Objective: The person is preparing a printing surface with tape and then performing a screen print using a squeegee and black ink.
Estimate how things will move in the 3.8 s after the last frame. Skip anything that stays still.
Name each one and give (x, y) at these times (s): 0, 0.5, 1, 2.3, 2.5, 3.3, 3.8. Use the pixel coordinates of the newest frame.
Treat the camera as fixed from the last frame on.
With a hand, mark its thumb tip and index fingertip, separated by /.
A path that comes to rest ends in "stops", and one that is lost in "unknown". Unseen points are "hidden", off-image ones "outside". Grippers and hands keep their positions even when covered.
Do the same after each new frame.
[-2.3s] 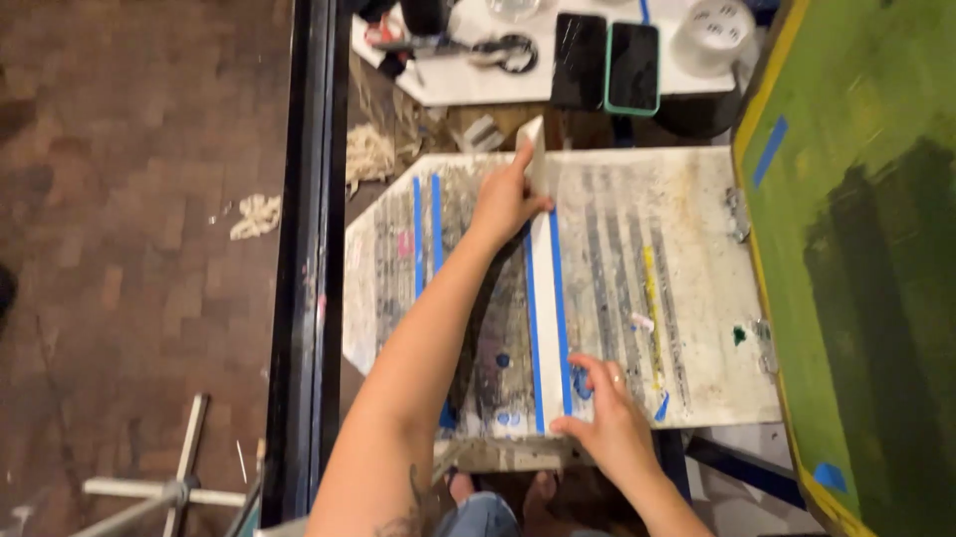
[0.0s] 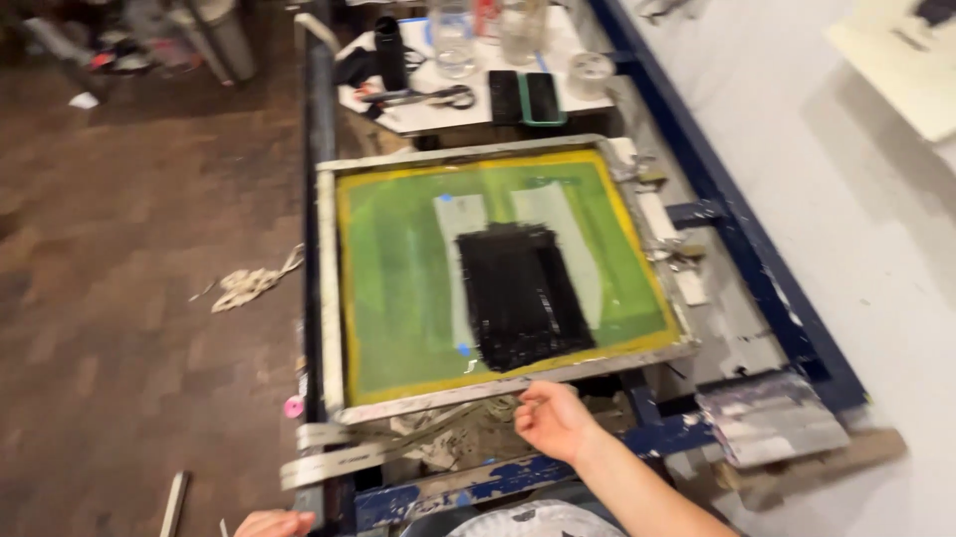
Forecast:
green mesh printing screen with metal frame: (500, 273) (499, 254) (499, 254) (499, 254) (499, 254) (489, 270) (482, 259)
metal-handled squeegee: (771, 418) (766, 420) (772, 400) (511, 285) (519, 315) (486, 237) (487, 234)
right hand: (523, 398)/(534, 398) (752, 436)/(833, 460) (775, 418)/(783, 414) (510, 305)/(530, 278) (517, 337)/(536, 308) (500, 252)/(520, 230) (501, 244)/(521, 228)

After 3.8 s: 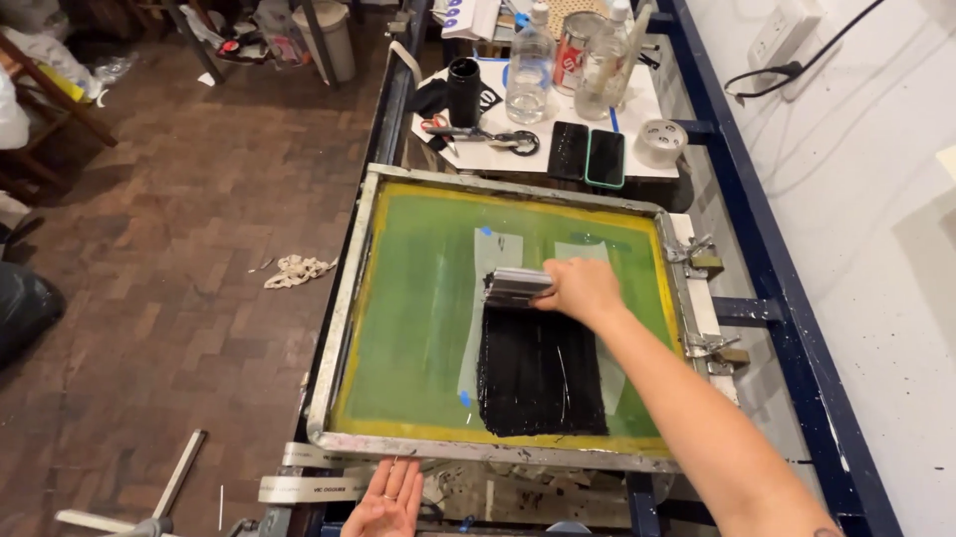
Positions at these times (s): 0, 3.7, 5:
green mesh printing screen with metal frame: (508, 313) hidden (781, 315)
long cream ribbon with printed text: (311, 486) (544, 337) (543, 343)
right hand: (533, 299)/(556, 288) (560, 436)/(553, 433) (556, 366)/(546, 369)

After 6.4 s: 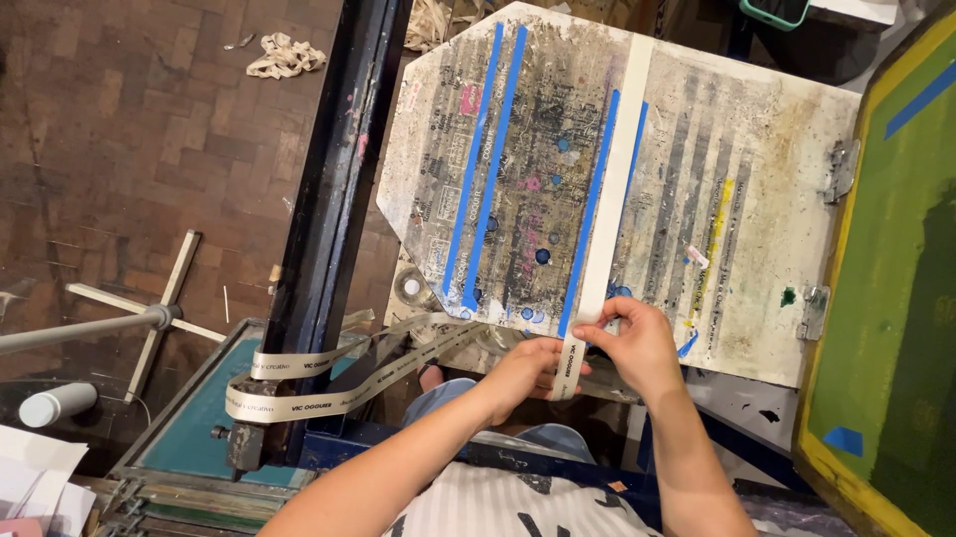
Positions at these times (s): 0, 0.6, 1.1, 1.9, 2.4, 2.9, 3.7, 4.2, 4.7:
green mesh printing screen with metal frame: (893, 283) (893, 283) (893, 283) (893, 283) (893, 283) outside (582, 241) (591, 238) (591, 238)
long cream ribbon with printed text: (599, 268) (605, 251) (614, 227) (613, 221) (614, 221) (286, 428) stops
left hand: (561, 357)/(582, 352) (599, 275)/(603, 280) (662, 102)/(668, 32) (654, 101)/(656, 28) (638, 251)/(646, 163) (535, 386)/(550, 320) (230, 416)/(228, 415) unknown
right hand: (579, 337)/(594, 328) (576, 333)/(592, 324) (581, 336)/(616, 295) (583, 333)/(602, 296) (690, 430)/(677, 396) (889, 462)/(854, 451) (513, 387)/(515, 388) (729, 499)/(741, 481) outside

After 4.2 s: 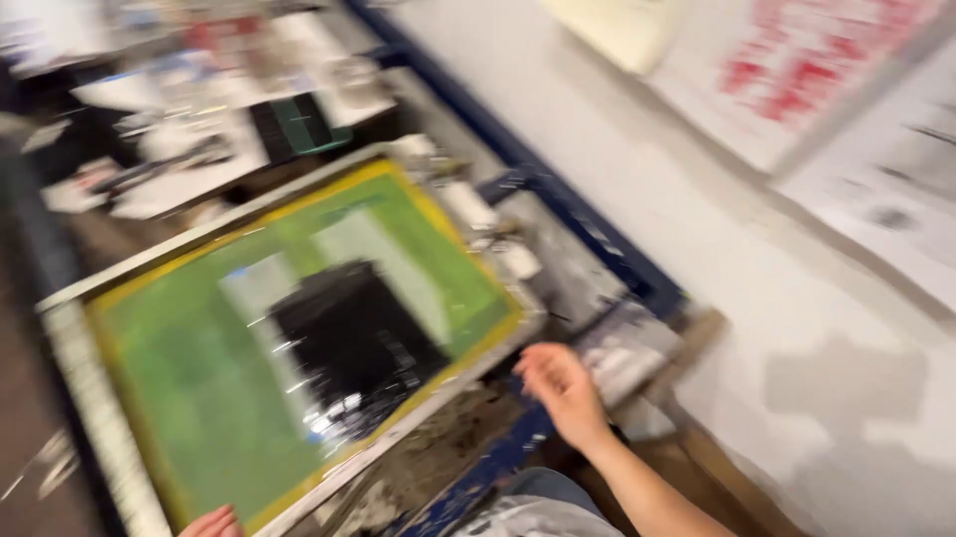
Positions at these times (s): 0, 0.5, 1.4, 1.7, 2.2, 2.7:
metal-handled squeegee: (624, 348) (623, 363) (312, 287) (321, 297) (376, 364) (314, 309)
right hand: (529, 371)/(528, 355) (633, 363)/(639, 356) (323, 310)/(327, 276) (335, 324)/(336, 288) (387, 391)/(393, 350) (337, 311)/(340, 290)

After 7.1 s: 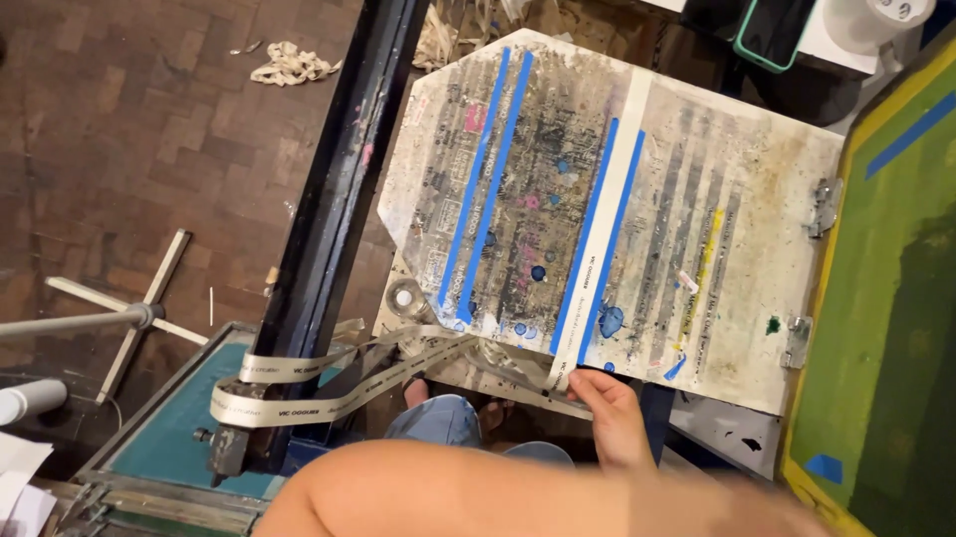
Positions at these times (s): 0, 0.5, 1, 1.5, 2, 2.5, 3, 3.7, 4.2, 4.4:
long cream ribbon with printed text: (592, 268) (632, 286) (588, 302) (588, 295) (586, 294) (583, 296) (597, 269) (593, 258) stops
left hand: outside/(951, 522) (590, 370)/(636, 373) (567, 358)/(608, 363) (535, 388)/(568, 372) (537, 386)/(567, 372) (535, 389)/(555, 374) (598, 282)/(600, 282) (644, 145)/(653, 68) (643, 140)/(648, 72) (638, 143)/(650, 92)
right hand: (579, 394)/(576, 401) (629, 402)/(617, 393) (631, 340)/(606, 340) (563, 358)/(578, 340) (564, 361)/(580, 345) (562, 361)/(578, 345) (559, 357)/(579, 345) (566, 361)/(599, 321) (569, 356)/(593, 287) (567, 358)/(592, 298)

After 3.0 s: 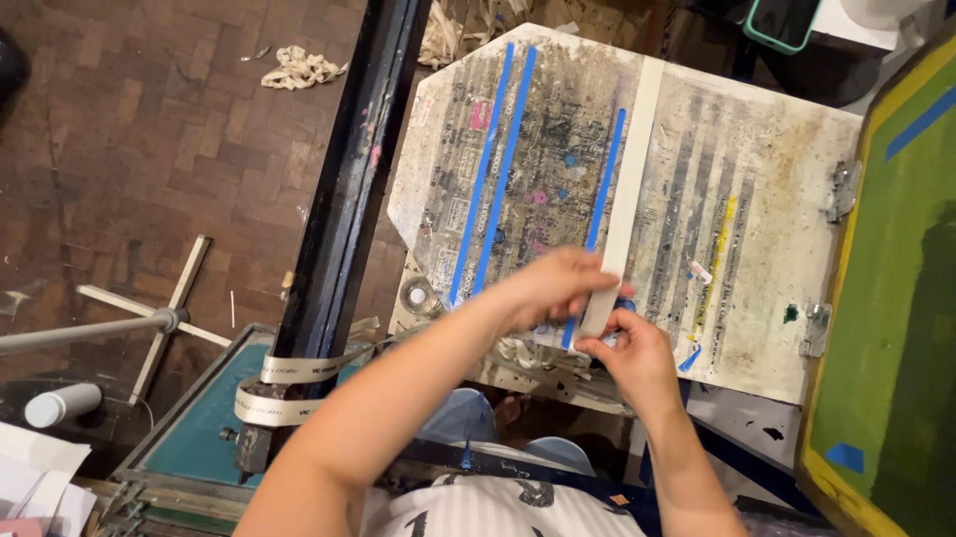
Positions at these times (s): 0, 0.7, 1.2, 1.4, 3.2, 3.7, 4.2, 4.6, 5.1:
green mesh printing screen with metal frame: (896, 291) (896, 291) (896, 291) (896, 291) (597, 271) (619, 272) stops
metal-handled squeegee: hidden hidden hidden hidden outside outside outside (637, 248) (610, 210)
long cream ribbon with printed text: (612, 261) (607, 249) (609, 247) (608, 249) (301, 419) stops
left hand: (613, 274)/(615, 274) (656, 134)/(664, 54) (655, 129)/(658, 59) (650, 131)/(662, 79) unknown
right hand: (576, 350)/(596, 337) (583, 353)/(616, 313) (587, 348)/(608, 279) (585, 351)/(608, 290) (575, 411)/(574, 417) outside outside (655, 287)/(672, 245) (592, 243)/(630, 210)

